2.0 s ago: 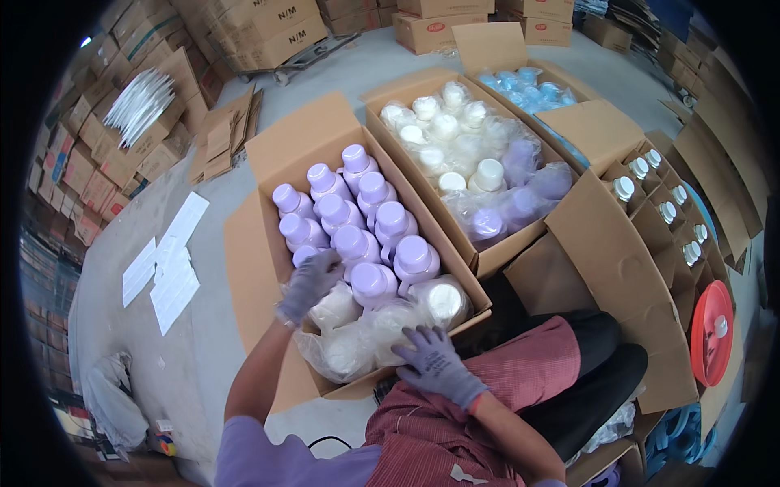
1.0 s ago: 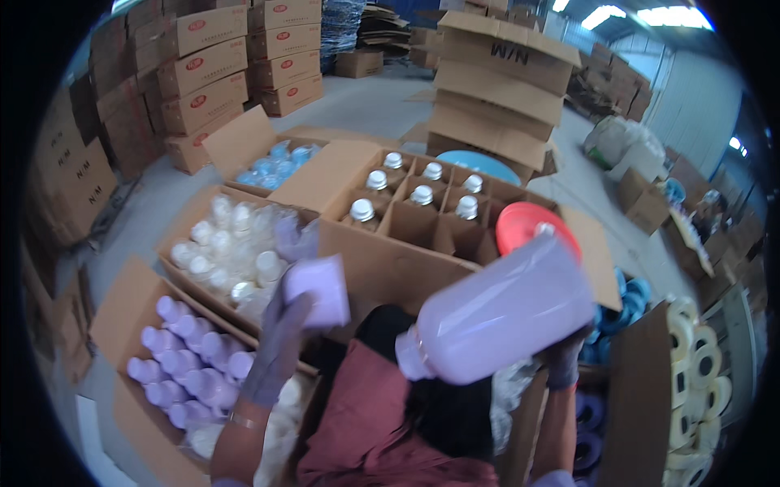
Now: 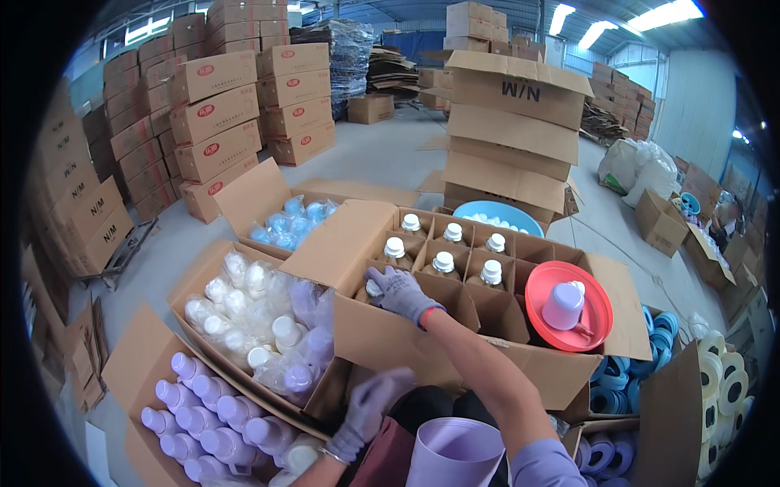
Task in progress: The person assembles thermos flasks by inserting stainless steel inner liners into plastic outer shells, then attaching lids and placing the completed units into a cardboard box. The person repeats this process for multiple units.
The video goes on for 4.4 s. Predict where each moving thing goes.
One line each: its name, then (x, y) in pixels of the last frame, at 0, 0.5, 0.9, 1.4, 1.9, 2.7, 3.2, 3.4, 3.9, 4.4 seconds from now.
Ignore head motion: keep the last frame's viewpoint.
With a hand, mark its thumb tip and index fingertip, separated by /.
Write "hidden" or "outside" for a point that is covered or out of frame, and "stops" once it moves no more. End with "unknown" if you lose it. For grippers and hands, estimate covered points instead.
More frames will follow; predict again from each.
purple flask shell: (457, 458) (457, 458) (457, 458) outside (375, 474) (448, 484) stops
silver inner liner: (374, 292) (413, 317) (448, 399) (447, 431) (446, 455) (457, 448) (465, 461) stops
purple screw base: hidden hidden hidden hidden hidden (578, 457) (588, 413) (522, 387) (469, 365) (452, 434)
left hand: (390, 382)/(407, 375) (341, 282)/(384, 289) (432, 358)/(435, 324) outside/(320, 465) outside/(356, 465) (453, 451)/(453, 439) (509, 447)/(529, 414) (510, 425)/(520, 386) (464, 402)/(453, 368) (418, 474)/(446, 423)
right hand: (374, 300)/(371, 277) (437, 357)/(452, 339) (510, 420)/(519, 392) outside (435, 481)/(462, 430) (558, 478)/(575, 461) (614, 417)/(605, 413) (561, 405)/(561, 376) (466, 387)/(487, 349) (509, 399)/(490, 394)

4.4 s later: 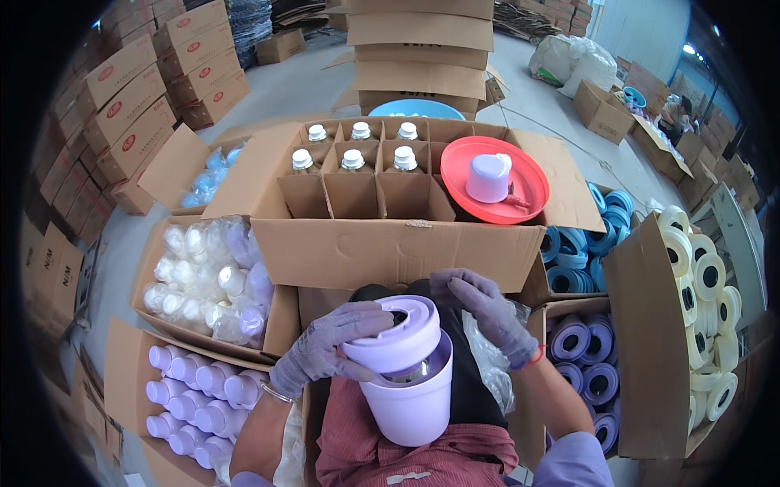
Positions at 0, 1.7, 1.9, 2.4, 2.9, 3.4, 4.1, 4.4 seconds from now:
purple flask shell: (409, 402) (466, 410) (450, 413) (465, 370) (452, 375) (450, 354) (453, 397) (457, 396)
purple screw base: (392, 332) (521, 384) (501, 393) (547, 367) (527, 352) (523, 339) (509, 358) (516, 363)
left hand: (370, 385)/(383, 321) (418, 430)/(409, 394) (402, 399)/(411, 387) (440, 394)/(455, 385) (414, 350)/(425, 337) (428, 368)/(435, 346) (391, 371)/(408, 370) (403, 377)/(409, 367)
right hand: (447, 283)/(427, 282) (526, 346)/(511, 343) (504, 412)/(476, 368) (543, 321)/(510, 320) (516, 331)/(510, 298) (523, 297)/(493, 295) (508, 347)/(482, 299) (513, 360)/(491, 320)

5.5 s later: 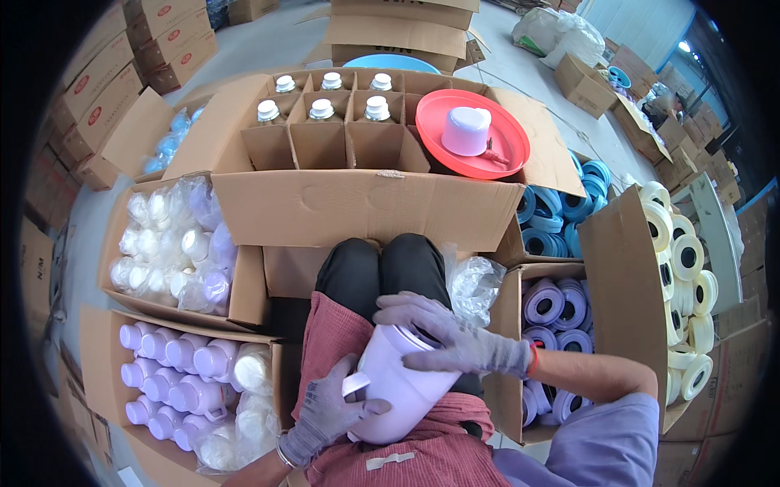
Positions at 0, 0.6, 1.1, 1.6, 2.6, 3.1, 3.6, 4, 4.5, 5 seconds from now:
purple flask shell: (397, 384) (320, 298) (276, 235) (364, 358) (379, 369) (379, 369) (379, 369) (379, 369) (385, 365) (224, 380)
purple cup lid: (466, 130) (463, 135) (394, 253) (381, 260) (372, 283) (372, 283) (372, 283) (372, 283) (380, 284) (158, 386)
purple screw base: (417, 334) (274, 235) (199, 231) (352, 427) hidden hidden hidden hidden hidden hidden
clear plastic bag: hidden hidden hidden (470, 308) (474, 278) (416, 143) (366, 179) (343, 253) (385, 341) (233, 381)
left hand: (393, 407)/(362, 360) (269, 312)/(286, 331) (259, 276)/(270, 291) (344, 315)/(328, 263) (322, 272)/(331, 243) (373, 265)/(362, 182) (310, 227)/(325, 215) (331, 372)/(345, 312) (327, 390)/(325, 386) (259, 419)/(256, 404)
right hand: (407, 367)/(380, 319) (447, 126)/(458, 96) (397, 281)/(414, 218) (364, 239)/(359, 236) (491, 237)/(492, 235) (485, 128)/(498, 98) (410, 225)/(415, 204) (430, 296)/(436, 266) (440, 424)/(434, 413) (308, 369)/(290, 350)

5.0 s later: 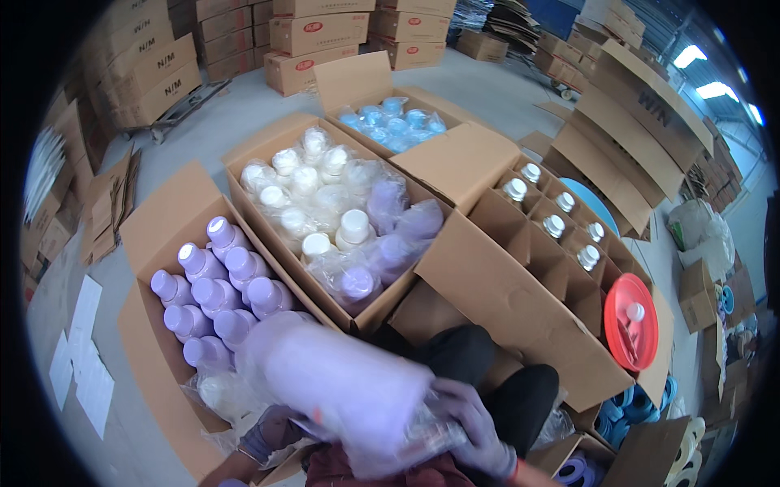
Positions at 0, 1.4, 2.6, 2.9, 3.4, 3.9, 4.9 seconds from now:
purple flask shell: (347, 390) (238, 233) (352, 232) (352, 232) (352, 232) (352, 232) hidden
purple cup lid: (268, 345) (286, 175) (355, 217) (355, 217) (355, 217) (355, 217) hidden
clear plastic bag: (344, 390) (247, 225) (353, 229) (353, 229) (353, 229) (353, 229) hidden
white flask shell: (355, 240) (358, 224) (534, 352) (518, 347) (507, 428) (516, 417) (456, 441)
white cup lid: (355, 224) (348, 211) (599, 402) (627, 424) (633, 335) stops
silver inner liner: (585, 259) (585, 259) (585, 259) (585, 259) (585, 259) (612, 244) (458, 368)
left hand: (305, 414)/(314, 401) (267, 269)/(263, 256) (489, 307)/(492, 312) (499, 281)/(499, 282) (493, 441)/(508, 434) (553, 264)/(558, 259) (441, 362)/(453, 333)
right hand: (437, 431)/(436, 409) (379, 234)/(384, 223) (605, 419)/(624, 380) (598, 447)/(642, 415) (588, 264)/(596, 254) (622, 230)/(637, 213) outside/(507, 467)

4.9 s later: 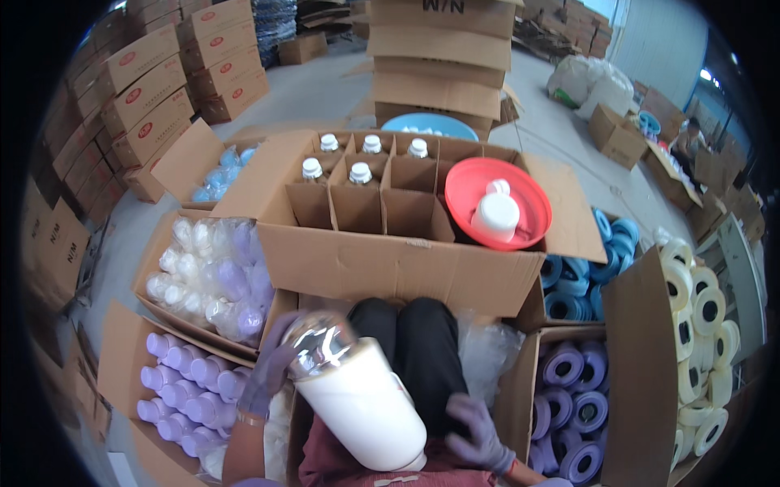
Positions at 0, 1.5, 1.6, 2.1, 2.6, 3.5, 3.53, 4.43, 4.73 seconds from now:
white flask shell: (363, 408) (348, 375) (389, 399) (401, 395) (396, 400) (396, 400) (396, 400) (394, 412) (415, 429)
silver inner liner: (319, 345) (407, 436) (385, 359) (401, 341) (396, 358) (396, 358) (396, 358) hidden hidden
cream screw base: hidden (682, 330) (682, 330) (684, 335) (663, 292) (413, 266) (419, 270) (394, 356) (446, 408)
left hand: (296, 346)/(307, 317) (343, 350)/(338, 334) (382, 367)/(371, 354) (394, 351)/(387, 334) (444, 303)/(449, 276) (417, 326)/(406, 265) (412, 326)/(404, 270) (384, 371)/(386, 344) (422, 377)/(430, 353)
right hand: (448, 438)/(450, 409) (416, 445)/(414, 420) (465, 423)/(469, 400) (674, 342)/(685, 333) (623, 316)/(657, 298) (428, 251)/(399, 256) (428, 263)/(402, 271) (418, 338)/(392, 339) (465, 449)/(456, 414)

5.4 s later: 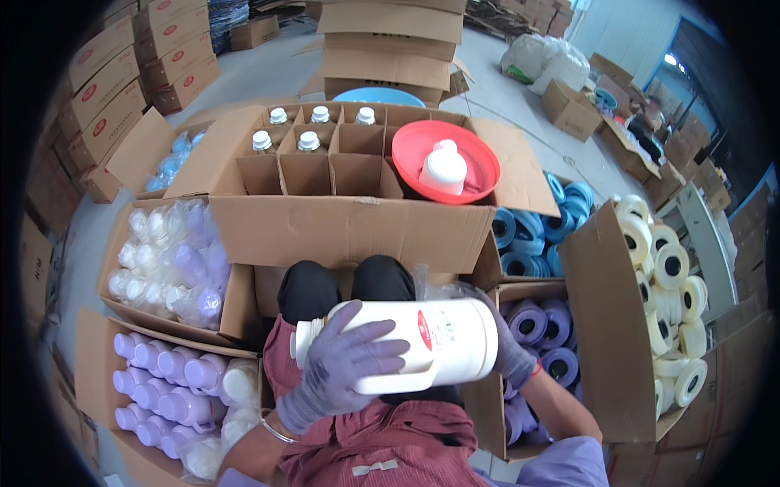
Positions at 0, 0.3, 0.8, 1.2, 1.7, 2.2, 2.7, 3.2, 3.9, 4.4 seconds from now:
white flask shell: (402, 345) (404, 344) (402, 353) (408, 359) (411, 350) (361, 405) (384, 392) (357, 397) (272, 301) (263, 262)
white cup lid: (444, 172) (444, 172) (444, 172) (444, 172) (444, 172) (444, 172) (444, 172) (444, 172) (446, 163) (372, 272)
cream screw base: (484, 338) (483, 333) (474, 318) (477, 314) (473, 309) (392, 354) (402, 338) (366, 338) (210, 250) (173, 256)
left hand: (378, 375)/(389, 351) (382, 342)/(386, 323) (363, 317)/(371, 316) (356, 326)/(371, 324) (357, 341)/(363, 334) (333, 387)/(344, 361) (375, 417)/(344, 377) (329, 413)/(329, 372) (229, 336)/(242, 345) (252, 322)/(270, 309)
right hand: (467, 306)/(452, 294) (475, 302)/(459, 287) (486, 283)/(461, 270) (466, 305)/(451, 267) (475, 311)/(442, 274) (403, 416)/(351, 359) (387, 369)/(363, 322) (377, 387)/(334, 346) (420, 174)/(434, 140) (372, 272)/(362, 251)

